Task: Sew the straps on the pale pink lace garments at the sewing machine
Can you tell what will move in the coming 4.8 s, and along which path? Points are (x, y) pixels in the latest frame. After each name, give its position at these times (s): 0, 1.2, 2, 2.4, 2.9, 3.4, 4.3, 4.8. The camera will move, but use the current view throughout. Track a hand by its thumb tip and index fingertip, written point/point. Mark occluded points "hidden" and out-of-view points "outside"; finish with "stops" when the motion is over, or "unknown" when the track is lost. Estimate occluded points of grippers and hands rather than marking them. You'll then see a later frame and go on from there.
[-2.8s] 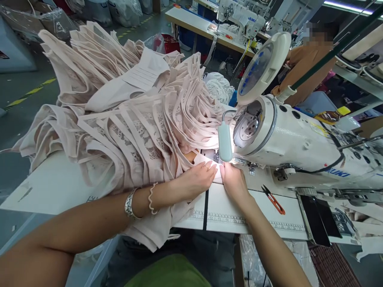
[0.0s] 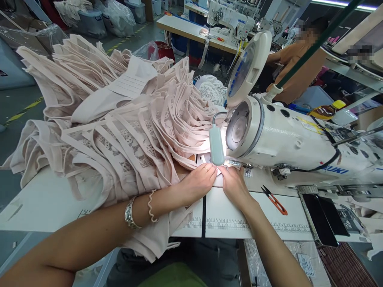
pale pink lace garment: (165, 222) (165, 213) (165, 214) (166, 213) (167, 213) (167, 211) stops
left hand: (212, 176)/(215, 173) (206, 169)/(205, 171) (207, 172)/(206, 177) (207, 173)/(207, 176) (202, 172)/(205, 176) (204, 173)/(213, 166) (206, 172)/(206, 166) (205, 162)/(205, 165)
right hand: (227, 174)/(214, 165) (227, 174)/(212, 167) (219, 172)/(215, 178) (223, 177)/(214, 174) (226, 176)/(212, 176) (226, 176)/(214, 173) (227, 175)/(213, 165) (227, 170)/(216, 164)

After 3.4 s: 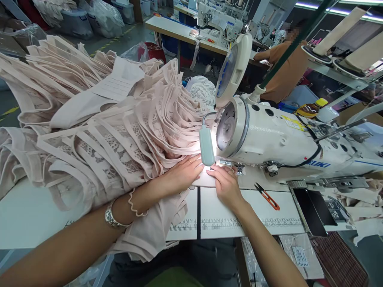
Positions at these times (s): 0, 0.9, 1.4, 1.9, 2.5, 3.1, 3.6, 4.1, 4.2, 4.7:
pale pink lace garment: hidden hidden hidden hidden hidden hidden hidden (160, 211) (160, 216) (146, 218)
left hand: (198, 174)/(206, 167) (200, 172)/(200, 166) (198, 163)/(198, 166) (200, 162)/(202, 162) (203, 161)/(200, 163) (202, 161)/(200, 162) (193, 151)/(195, 152) (183, 169)/(187, 173) (175, 183)/(176, 189) (182, 187)/(189, 184)
right hand: (220, 176)/(208, 173) (221, 175)/(207, 166) (220, 170)/(210, 164) (221, 172)/(209, 164) (221, 174)/(208, 163) (221, 174)/(208, 162) (217, 170)/(209, 163) (206, 178)/(202, 176) (197, 189)/(195, 185) (221, 178)/(217, 175)

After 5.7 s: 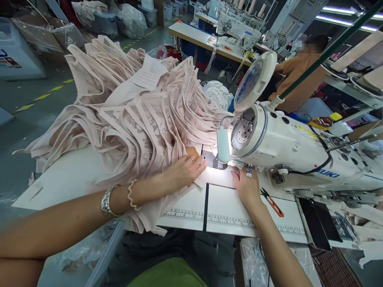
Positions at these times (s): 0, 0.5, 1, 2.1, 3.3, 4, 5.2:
pale pink lace garment: (162, 203) (163, 196) (167, 196) (167, 195) (161, 204) (161, 202) (164, 197)
left hand: (193, 166)/(201, 168) (210, 166)/(211, 161) (206, 165)/(214, 161) (205, 164)/(210, 161) (200, 167)/(201, 170) (202, 175)/(201, 179) (202, 165)/(206, 166)

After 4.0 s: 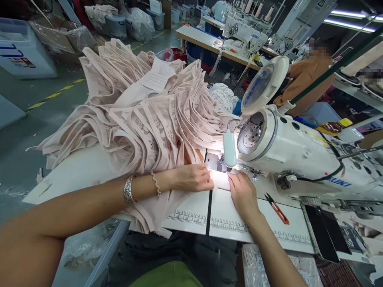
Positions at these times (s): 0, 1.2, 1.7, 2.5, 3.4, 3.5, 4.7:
pale pink lace garment: (165, 203) (167, 199) (167, 221) (167, 222) (168, 220) (167, 220) (166, 216)
left hand: (207, 178)/(205, 182) (207, 167)/(210, 168) (215, 181)/(219, 176) (212, 182)/(222, 177) (218, 180)/(220, 180) (218, 181)/(221, 179) (217, 176)/(220, 176)
right hand: (233, 178)/(228, 175) (235, 177)/(232, 177) (229, 176)/(228, 177) (228, 175)/(224, 178) (227, 176)/(220, 170) stops

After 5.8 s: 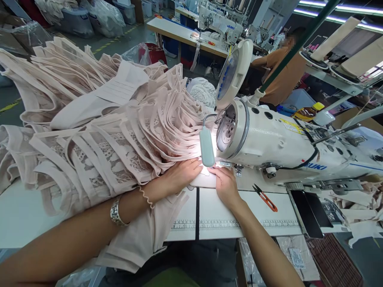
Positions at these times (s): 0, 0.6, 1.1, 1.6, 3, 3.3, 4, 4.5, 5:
right hand: (219, 173)/(206, 169) (216, 173)/(211, 171) (217, 171)/(212, 171) (212, 173)/(209, 178) (217, 179)/(205, 176) (219, 177)/(206, 177) (219, 177)/(206, 176) (219, 176)/(206, 170) (220, 174)/(207, 166)

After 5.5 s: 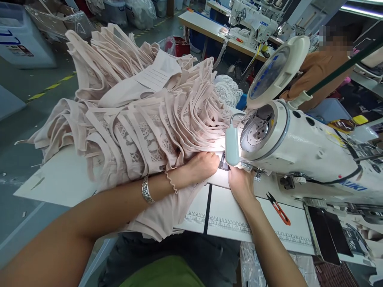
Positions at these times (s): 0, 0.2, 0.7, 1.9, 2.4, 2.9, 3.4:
pale pink lace garment: (170, 206) (171, 202) (173, 202) (172, 199) (172, 201) (182, 156) hidden
pale pink lace garment: hidden hidden hidden hidden hidden (176, 200) (166, 214)
left hand: (210, 161)/(211, 167) (217, 160)/(220, 160) (217, 159)/(218, 161) (216, 159)/(217, 160) (213, 152)/(214, 157) (213, 153)/(220, 153) (183, 206)/(177, 212)
right hand: (234, 170)/(226, 163) (233, 172)/(223, 170) (234, 174)/(222, 163) (232, 174)/(221, 162) (233, 172)/(222, 162) (226, 168)/(224, 163) (214, 183)/(208, 177)

